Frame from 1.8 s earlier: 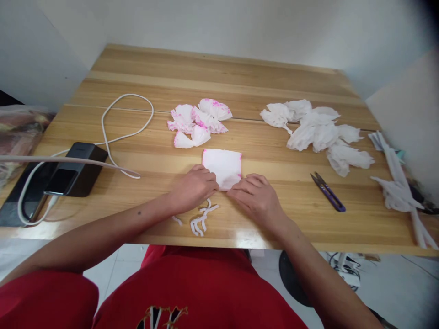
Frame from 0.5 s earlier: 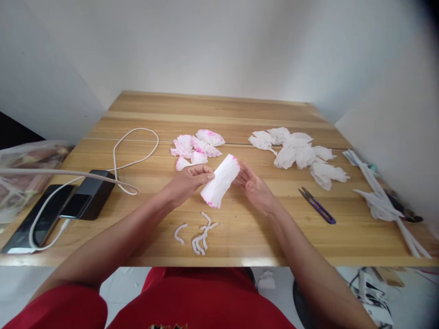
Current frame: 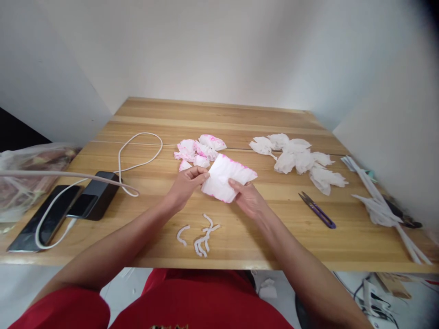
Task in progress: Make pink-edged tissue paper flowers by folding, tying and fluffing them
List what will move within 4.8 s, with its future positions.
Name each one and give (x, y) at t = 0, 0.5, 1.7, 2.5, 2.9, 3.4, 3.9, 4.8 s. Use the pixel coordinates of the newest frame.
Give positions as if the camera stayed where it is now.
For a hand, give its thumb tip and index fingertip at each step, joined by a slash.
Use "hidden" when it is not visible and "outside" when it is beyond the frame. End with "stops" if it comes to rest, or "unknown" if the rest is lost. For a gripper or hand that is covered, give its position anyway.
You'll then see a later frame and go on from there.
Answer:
pink-edged white tissue paper: (226, 178) (223, 185) (223, 190) (223, 191) (224, 192) (225, 194) (223, 189) (220, 189)
left hand: (212, 175)/(208, 178) (211, 181)/(208, 180) (213, 185)/(212, 188) (212, 190)/(214, 190) (217, 191)/(216, 191) (214, 191)/(216, 193) (211, 185)/(212, 187) (209, 185)/(210, 188)
right hand: (230, 180)/(225, 171) (224, 183)/(222, 178) (218, 188)/(220, 187) (216, 191)/(217, 190) (216, 189)/(218, 190) (224, 183)/(223, 189) (218, 189)/(217, 184) (216, 189)/(216, 185)

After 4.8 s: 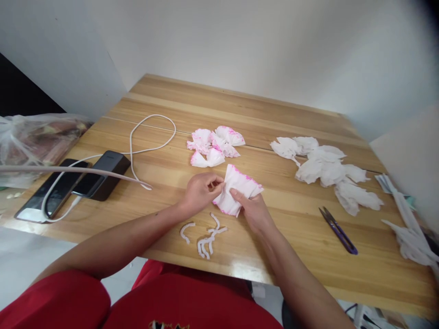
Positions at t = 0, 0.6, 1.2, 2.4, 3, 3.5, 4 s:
right hand: (231, 190)/(229, 185) (231, 190)/(232, 191) (236, 186)/(234, 192) (226, 194)/(223, 188) (233, 190)/(231, 185) (233, 191)/(230, 187) (244, 183)/(237, 187)

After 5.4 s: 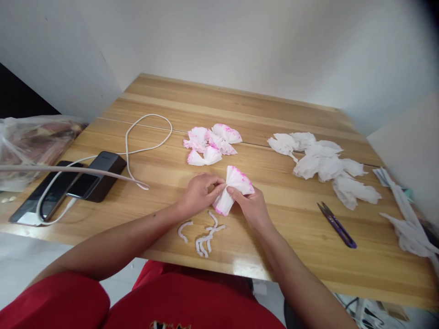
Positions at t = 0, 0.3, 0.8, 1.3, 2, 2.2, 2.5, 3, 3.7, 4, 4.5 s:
pink-edged white tissue paper: (231, 190) (232, 189) (230, 185) (230, 188) (228, 184) (227, 184) (228, 185) (228, 181) (227, 182) (227, 183) (230, 185)
left hand: (224, 185)/(224, 188) (229, 190)/(225, 189) (221, 184)/(221, 185) (224, 185)/(222, 187) (222, 181)/(220, 182) (222, 181)/(221, 182) (222, 183)/(222, 185) (220, 179)/(220, 180) (220, 179)/(221, 180) (220, 180)/(221, 180) (224, 182)/(223, 186)
right hand: (228, 188)/(229, 189) (228, 189)/(230, 190) (235, 187)/(240, 174) (257, 177)/(254, 164) (232, 186)/(229, 181) (230, 188)/(227, 182) (229, 189)/(226, 184) (222, 191)/(224, 176) (231, 185)/(227, 180) stops

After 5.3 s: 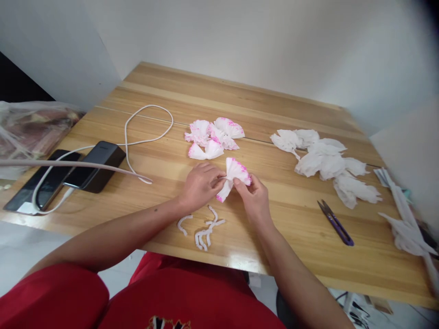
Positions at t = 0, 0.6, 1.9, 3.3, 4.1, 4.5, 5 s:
right hand: (235, 179)/(235, 179) (238, 180)/(238, 167) (230, 183)/(228, 180) (231, 182)/(231, 177) (231, 182)/(235, 185) (231, 182)/(231, 185) (230, 182)/(229, 177)

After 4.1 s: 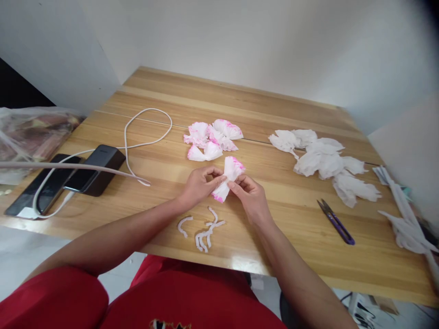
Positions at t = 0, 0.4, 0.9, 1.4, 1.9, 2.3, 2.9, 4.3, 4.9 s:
pink-edged white tissue paper: (228, 178) (229, 178) (231, 179) (233, 181) (234, 182) (251, 185) (249, 188) (242, 187) (216, 160)
left hand: (225, 178)/(225, 178) (224, 177)/(224, 178) (225, 179)/(225, 180) (230, 184)/(226, 181) (225, 184)/(229, 171) (225, 176)/(227, 162) (236, 183)/(238, 177) (236, 185)/(243, 177) (210, 165)/(209, 172)
right hand: (229, 182)/(234, 186) (230, 183)/(230, 186) (229, 183)/(228, 178) (229, 183)/(230, 177) (229, 186)/(227, 178) (250, 184)/(241, 175) (247, 187)/(240, 176) (237, 187)/(237, 178) (211, 202)/(208, 198)

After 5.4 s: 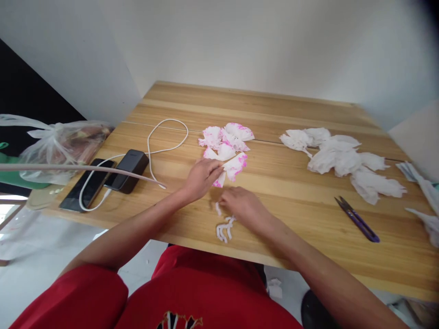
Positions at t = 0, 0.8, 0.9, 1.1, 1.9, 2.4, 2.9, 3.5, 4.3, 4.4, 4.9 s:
pink-edged white tissue paper: (230, 169) (242, 200) (240, 196) (236, 188) (226, 164) (231, 165) (230, 166) (224, 164) (229, 170) (232, 172) (238, 174)
white twist tie: (218, 208) (237, 192) (236, 193) (233, 189) (219, 165) (219, 173) (220, 171) (223, 176) (226, 173) (226, 173) (233, 175)
left hand: (224, 169)/(222, 176) (238, 195)/(231, 204) (237, 193)/(229, 202) (234, 187)/(232, 194) (218, 167)/(221, 166) (222, 171)/(226, 170) (223, 172)/(226, 165) (225, 171)/(224, 173) (228, 173)/(225, 171) (226, 174)/(225, 171) (227, 175)/(229, 164)
right hand: (221, 203)/(221, 204) (241, 189)/(238, 192) (242, 191)/(236, 191) (242, 183)/(234, 183) (235, 177)/(235, 180) (226, 175)/(223, 177) (226, 174)/(232, 181) (227, 173)/(226, 168) (232, 174)/(233, 178) (234, 174)/(232, 178) (236, 178)/(235, 187)

